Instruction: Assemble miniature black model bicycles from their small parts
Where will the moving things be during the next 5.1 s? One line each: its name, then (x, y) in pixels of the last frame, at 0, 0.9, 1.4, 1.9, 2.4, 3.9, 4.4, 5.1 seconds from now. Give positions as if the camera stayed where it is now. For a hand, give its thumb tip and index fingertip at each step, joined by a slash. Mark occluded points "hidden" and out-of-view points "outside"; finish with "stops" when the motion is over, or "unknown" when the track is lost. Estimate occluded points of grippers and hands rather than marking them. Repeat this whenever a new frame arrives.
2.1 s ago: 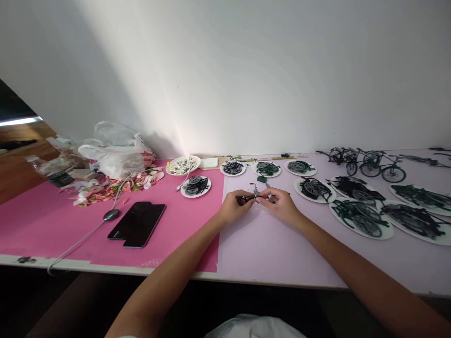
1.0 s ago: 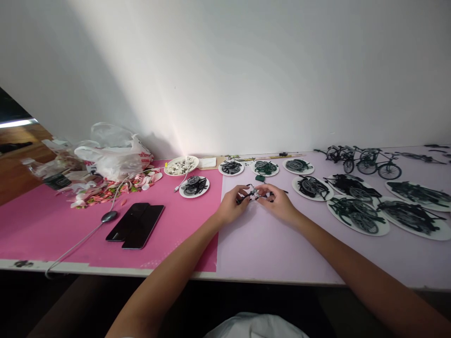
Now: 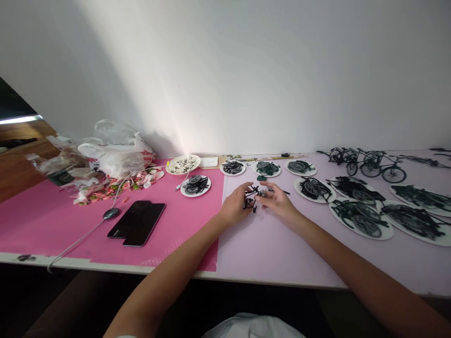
black miniature bicycle frame with wheel: (250, 200) (251, 201) (250, 202) (250, 206) (251, 209) (238, 199) stops
left hand: (249, 207)/(253, 185) (254, 193)/(246, 181) (253, 190)/(252, 192) (255, 194)/(252, 199) (260, 199)/(257, 203) (235, 191)/(237, 186) (236, 191)/(239, 185) (240, 194)/(243, 189)
right hand: (257, 196)/(259, 183) (259, 194)/(264, 181) (258, 195)/(259, 185) (257, 199)/(260, 190) (258, 199)/(259, 197) (260, 193)/(256, 194) (256, 196)/(255, 199) (258, 195)/(255, 199)

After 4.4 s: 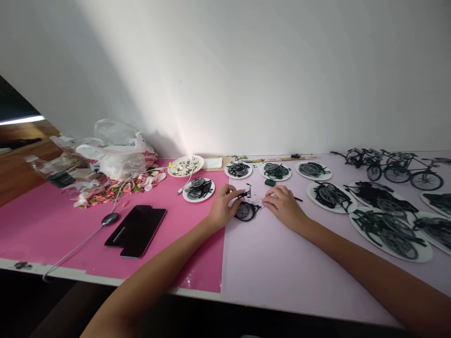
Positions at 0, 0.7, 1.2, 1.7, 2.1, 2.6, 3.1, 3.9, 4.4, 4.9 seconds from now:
left hand: (243, 198)/(246, 191) (247, 202)/(250, 196) (248, 201)/(249, 195) (249, 201)/(249, 196) (248, 201)/(248, 195) (248, 201)/(248, 197) (254, 202)/(256, 197) (255, 202)/(256, 194) (257, 204)/(257, 199) (250, 196)/(247, 193)
right hand: (265, 202)/(263, 206) (267, 201)/(264, 206) (266, 200)/(265, 204) (275, 200)/(269, 204) (275, 200)/(270, 204) (273, 197)/(270, 201) (274, 202)/(270, 209) (272, 205)/(268, 212) (271, 203)/(259, 200) (275, 202)/(269, 205)

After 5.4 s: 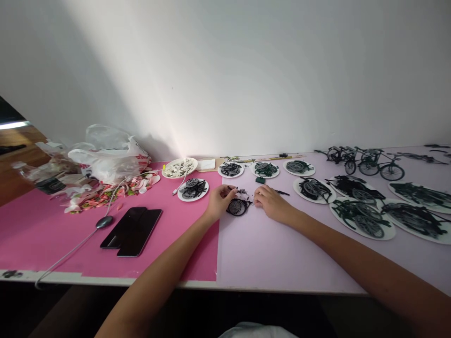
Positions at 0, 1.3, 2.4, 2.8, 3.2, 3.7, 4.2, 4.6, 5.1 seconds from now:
left hand: (238, 189)/(236, 191) (241, 194)/(237, 192) (252, 201)/(247, 200) stops
right hand: (256, 202)/(257, 207) (255, 202)/(255, 205) (253, 197)/(252, 199) stops

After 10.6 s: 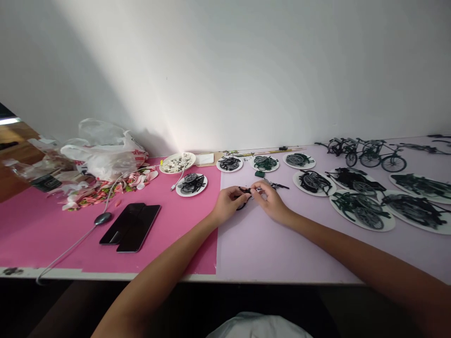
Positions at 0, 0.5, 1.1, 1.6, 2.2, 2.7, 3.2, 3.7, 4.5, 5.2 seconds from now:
small black screwdriver: (280, 186) (280, 186) (280, 186) (280, 186) (280, 186) (279, 185) (279, 184) (277, 173) (269, 184) (268, 185)
left hand: (252, 194)/(246, 199) (250, 196)/(248, 194) (248, 198)/(249, 193) (247, 196)/(247, 194) (247, 197)/(248, 194) (248, 194)/(247, 192) (246, 189)/(240, 195) (243, 187)/(239, 193) (247, 193)/(245, 194) (247, 193)/(246, 194)
right hand: (252, 190)/(251, 191) (251, 191)/(250, 192) (251, 192)/(249, 193) (251, 192)/(249, 193) (250, 193)/(250, 194) (269, 179)/(265, 181) (284, 183)/(285, 187) (273, 174)/(269, 174) (264, 183)/(259, 187) (263, 185)/(258, 188)

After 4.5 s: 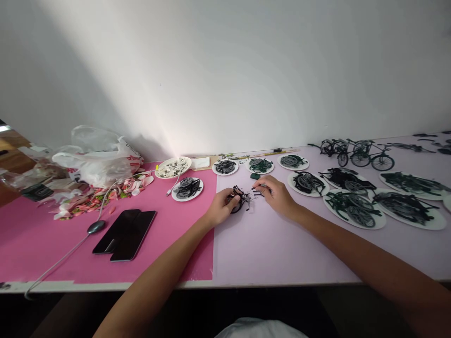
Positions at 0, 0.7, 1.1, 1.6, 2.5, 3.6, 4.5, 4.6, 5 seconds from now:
small black screwdriver: (264, 187) (262, 188) (262, 189) (261, 191) (258, 195) stops
right hand: (258, 186)/(254, 189) (258, 188)/(253, 191) (258, 188)/(252, 191) (254, 191)/(250, 193) (253, 199)/(252, 197) (253, 198)/(254, 199) (250, 196)/(262, 203) (249, 196)/(265, 203) (251, 197)/(254, 199)

